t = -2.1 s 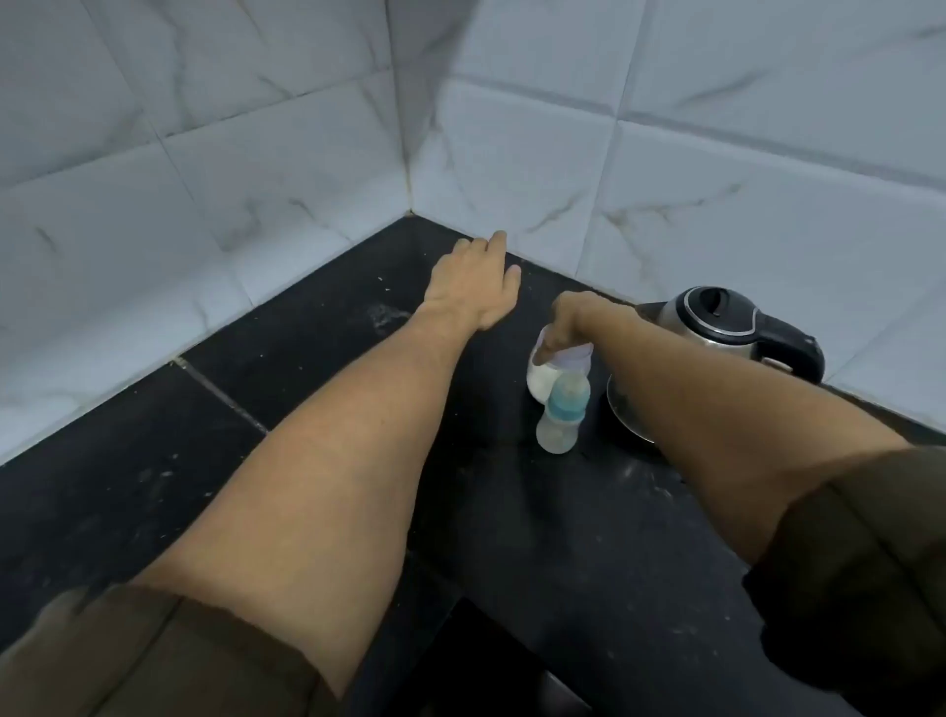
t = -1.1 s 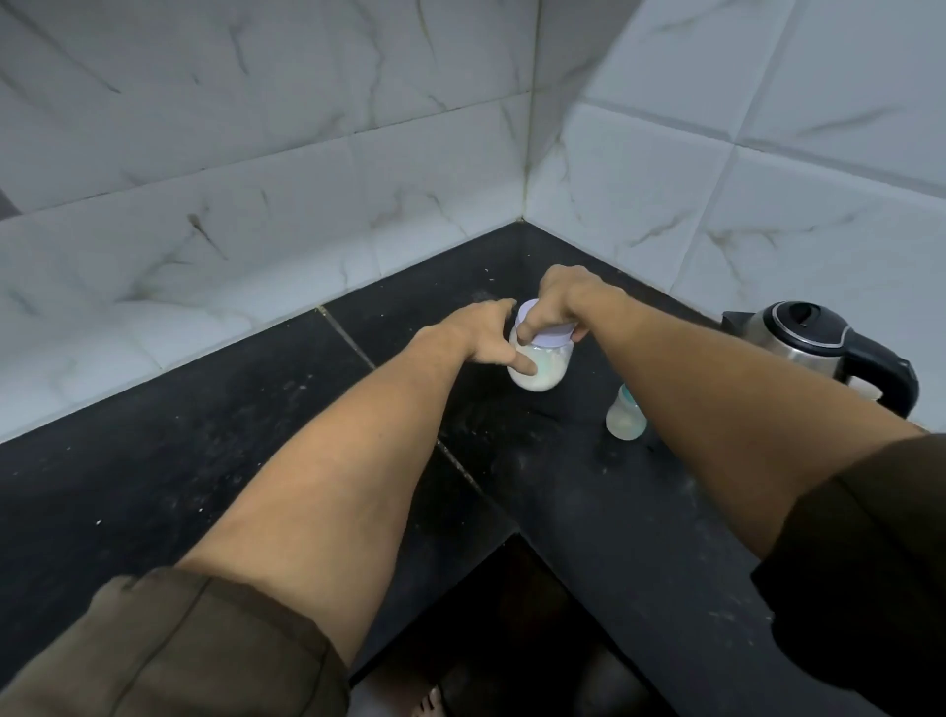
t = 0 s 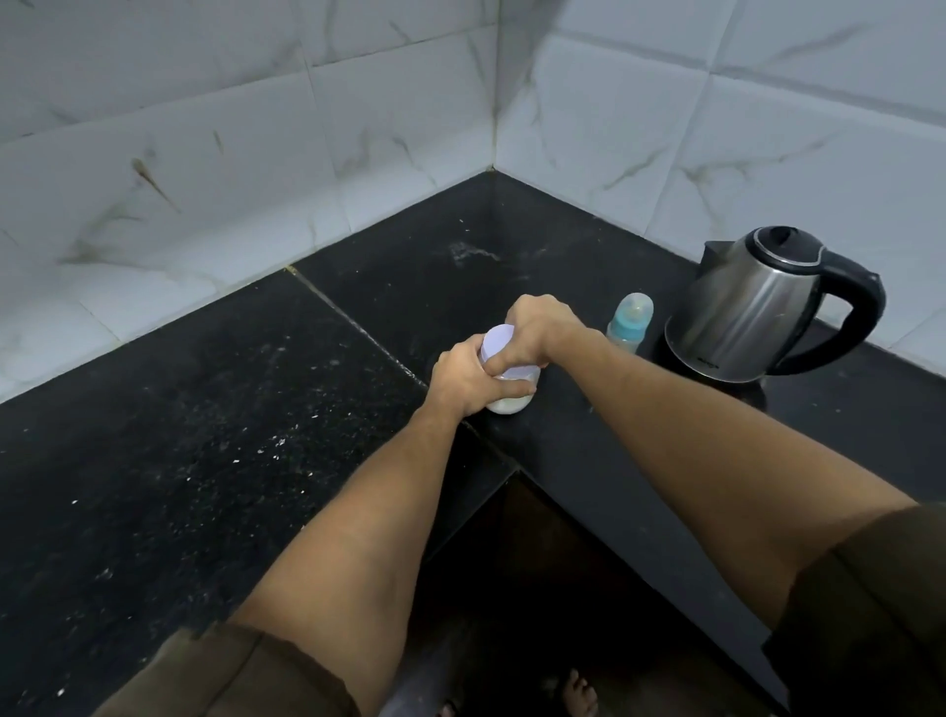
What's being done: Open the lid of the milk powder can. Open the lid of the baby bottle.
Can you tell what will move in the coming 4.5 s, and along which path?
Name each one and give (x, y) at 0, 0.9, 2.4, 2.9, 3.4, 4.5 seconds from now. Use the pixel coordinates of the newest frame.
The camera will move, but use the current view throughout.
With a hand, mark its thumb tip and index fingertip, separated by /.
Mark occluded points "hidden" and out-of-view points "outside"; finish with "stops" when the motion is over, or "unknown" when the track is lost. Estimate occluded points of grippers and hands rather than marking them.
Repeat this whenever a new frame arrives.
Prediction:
clear jar of milk powder: (510, 390) (511, 389) (511, 388) (511, 386) (509, 373) (512, 371)
round lavender jar lid: (506, 349) (505, 350) (507, 350) (509, 349) (483, 284) (433, 353)
right hand: (489, 371)/(514, 346) (497, 378)/(511, 344) (488, 370)/(508, 331) (478, 364)/(512, 331) (461, 286)/(465, 270) (464, 329)/(455, 329)

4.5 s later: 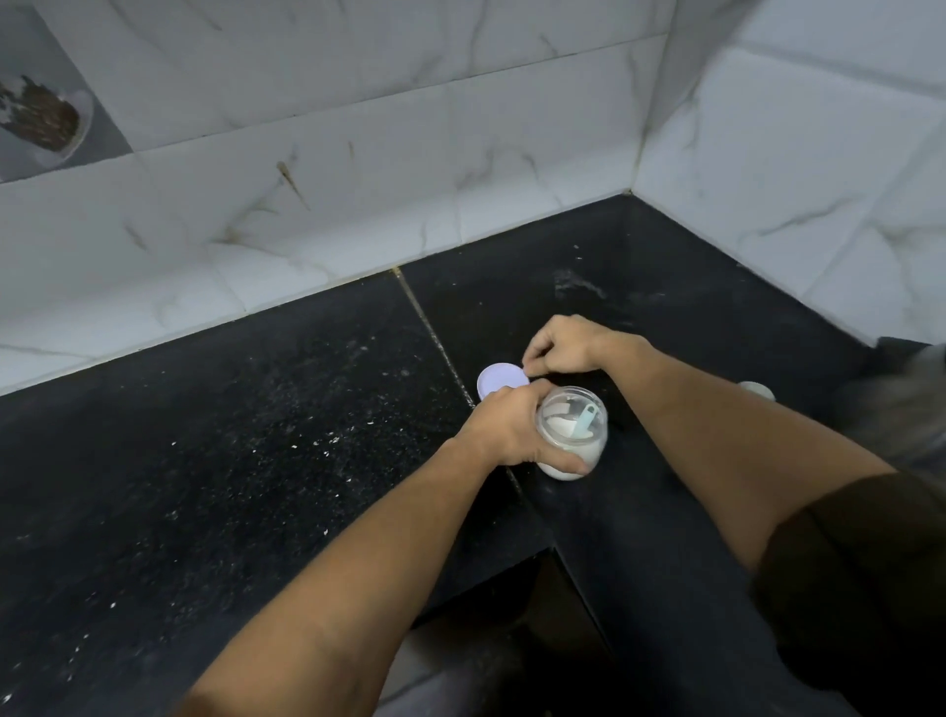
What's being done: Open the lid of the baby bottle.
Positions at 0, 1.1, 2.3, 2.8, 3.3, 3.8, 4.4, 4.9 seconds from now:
clear baby bottle: hidden (722, 464) (733, 531) (723, 526) (737, 510) (740, 499) (740, 487) (737, 485)
clear dome bottle cap: (755, 392) (742, 410) (872, 553) (819, 612) (827, 616) stops
teal bottle ring with nipple: hidden (737, 438) (763, 487) (748, 482) (762, 453) (773, 446) (776, 439) (770, 437)
left hand: (582, 470)/(564, 406) (753, 478)/(704, 391) (787, 527)/(748, 478) (774, 521)/(736, 470) (794, 503)/(755, 462) (783, 504)/(747, 469) (778, 496)/(748, 459) (773, 499)/(751, 454)
right hand: (533, 373)/(524, 371) (724, 427)/(743, 404) (868, 567)/(863, 542) (825, 636)/(827, 599) (740, 461)/(779, 446) (744, 463)/(771, 440) (752, 466)/(764, 440) (761, 459)/(758, 429)

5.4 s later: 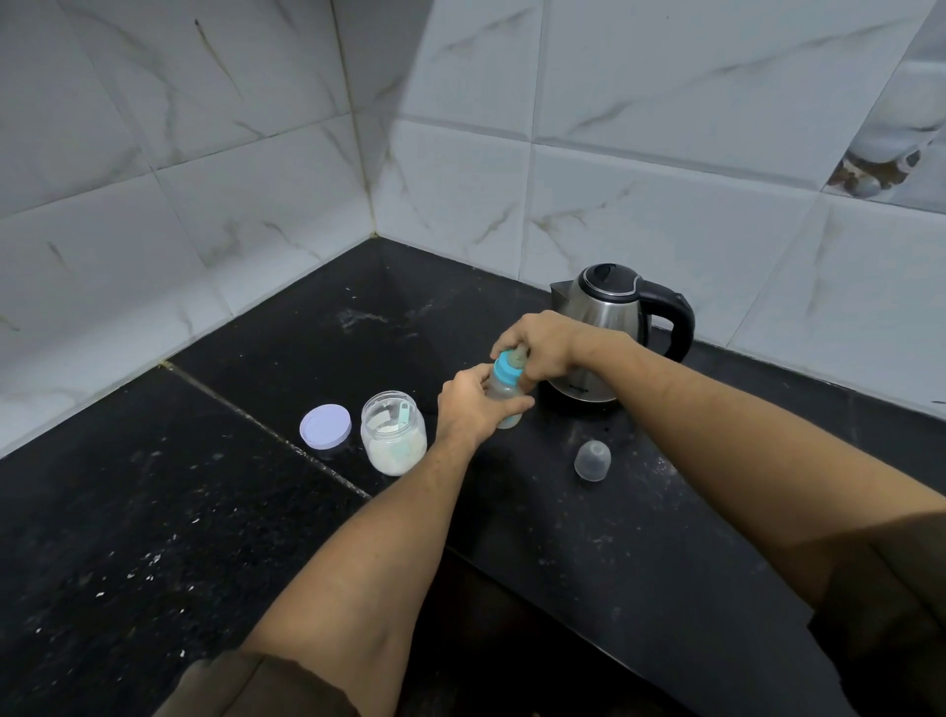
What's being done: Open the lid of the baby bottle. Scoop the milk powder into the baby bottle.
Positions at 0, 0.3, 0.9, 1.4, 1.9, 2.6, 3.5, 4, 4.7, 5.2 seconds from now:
clear jar of milk powder: (393, 436) (393, 436) (393, 436) (393, 436) (393, 436) (393, 436) (384, 407) (387, 352) (388, 339) (395, 336)
clear baby bottle: (506, 405) (511, 405) (494, 405) (490, 421) stops
teal bottle ring with nipple: (508, 365) (508, 361) (549, 409) (553, 432) stops
small mint measuring scoop: (404, 415) (404, 415) (404, 415) (404, 415) (404, 415) (404, 415) (390, 383) (391, 360) (393, 326) (400, 324)
left hand: (530, 403)/(506, 381) (533, 402)/(509, 381) (521, 411)/(495, 389) (517, 429)/(491, 405) (525, 405)/(464, 371) (361, 396)/(353, 367) (403, 419)/(391, 374) (411, 377)/(393, 323) (414, 361)/(393, 318) (419, 359)/(395, 317)
right hand: (519, 388)/(499, 357) (504, 383)/(505, 357) (549, 431)/(551, 405) (548, 458)/(552, 415) (557, 358)/(551, 360) (399, 391)/(395, 403) (402, 382)/(407, 380) (417, 351)/(426, 356) (419, 332)/(427, 334) (428, 330)/(435, 332)

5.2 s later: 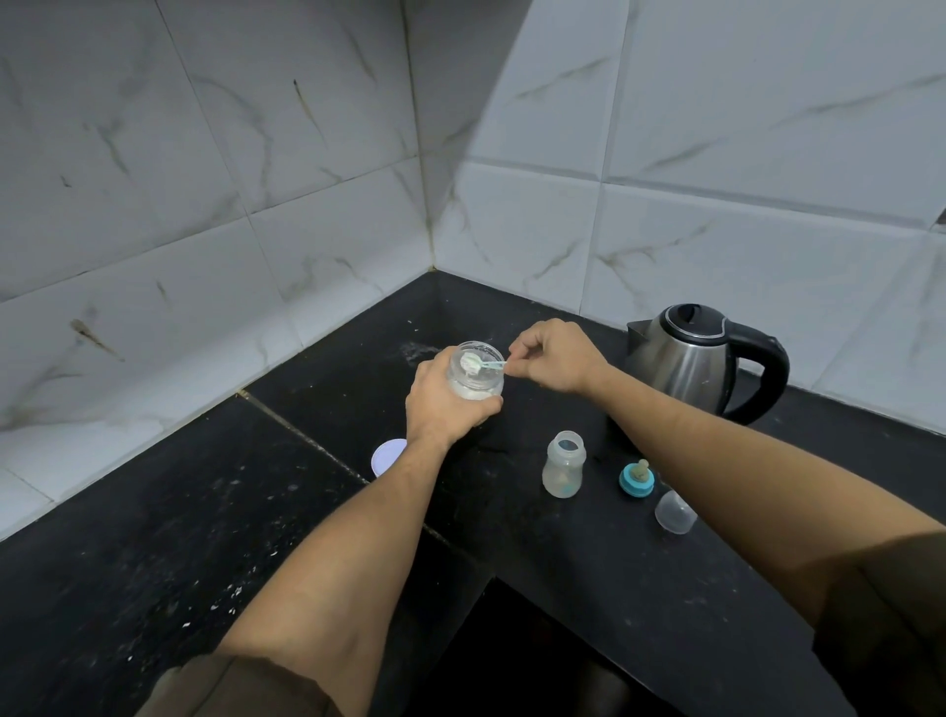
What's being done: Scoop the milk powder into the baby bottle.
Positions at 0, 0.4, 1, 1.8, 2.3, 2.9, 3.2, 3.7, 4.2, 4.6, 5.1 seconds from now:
clear jar of milk powder: (476, 375) (477, 374) (477, 411) (474, 450) stops
small mint measuring scoop: (480, 364) (485, 362) (497, 377) (566, 391) (583, 411) (580, 444) (579, 444) (581, 440) (589, 413) (537, 376) (466, 429)
left hand: (500, 399)/(476, 356) (502, 400)/(476, 353) (501, 422)/(473, 381) (515, 460)/(419, 416) (603, 461)/(542, 418) (587, 467)/(555, 446) (587, 469)/(555, 445) (585, 471)/(554, 446) (597, 465)/(537, 430) (526, 403)/(499, 397) (407, 394)/(398, 389)
right hand: (508, 370)/(515, 372) (511, 369)/(519, 372) (521, 389)/(520, 389) (590, 405)/(590, 408) (606, 427)/(609, 435) (607, 463)/(617, 467) (613, 465)/(623, 466) (613, 460)/(625, 461) (617, 435)/(620, 441) (565, 380)/(566, 388) (479, 415)/(480, 423)

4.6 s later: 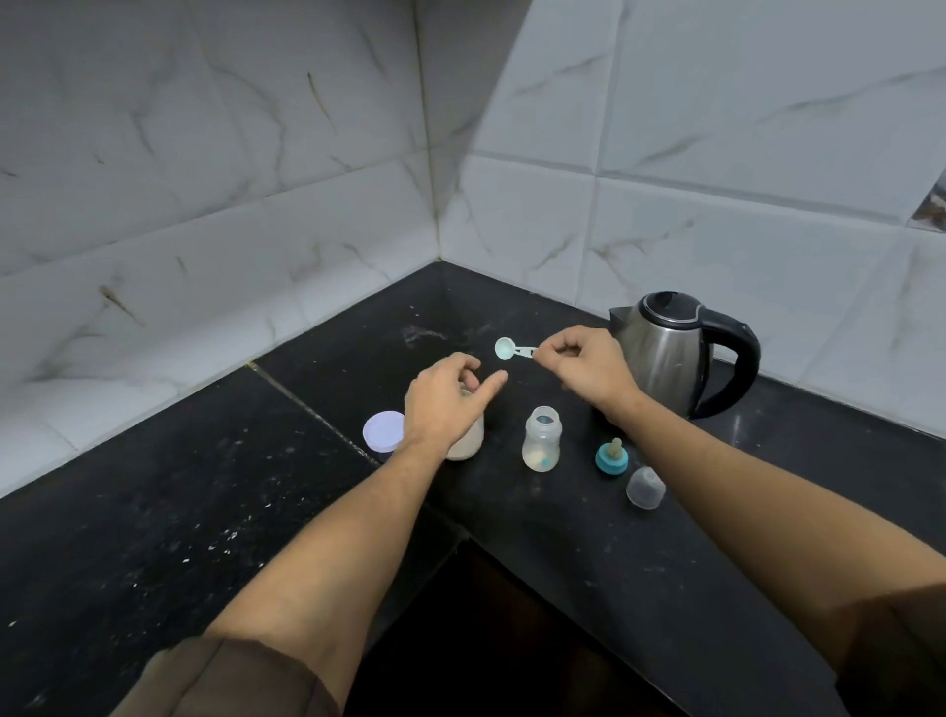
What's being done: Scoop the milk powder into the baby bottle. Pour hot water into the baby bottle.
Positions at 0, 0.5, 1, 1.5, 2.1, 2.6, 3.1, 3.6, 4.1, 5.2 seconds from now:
clear baby bottle: (542, 439) (542, 439) (542, 439) (542, 439) (544, 441) (553, 413) (564, 414) (551, 353) (541, 320) (555, 320)
small mint measuring scoop: (513, 349) (449, 400) (457, 409) hidden hidden hidden hidden hidden hidden hidden
steel electric kettle with black handle: (662, 358) (662, 358) (662, 358) (662, 358) (662, 358) (659, 368) (662, 369) (650, 321) (643, 293) (664, 283)
left hand: (502, 373)/(478, 369) (396, 365)/(389, 361) (393, 380)/(388, 364) (541, 336)/(546, 327) (548, 444)/(551, 402) (561, 420)/(552, 396) (576, 422)/(563, 394) (569, 351)/(550, 340) (560, 320)/(542, 298) (570, 326)/(560, 297)
right hand: (539, 354)/(539, 361) (463, 388)/(462, 394) (468, 358)/(471, 367) (618, 292)/(631, 279) (674, 293)/(713, 319) (684, 287)/(714, 334) (727, 318)/(734, 369) (705, 243)/(719, 291) (671, 205)/(720, 229) (661, 196)/(710, 214)

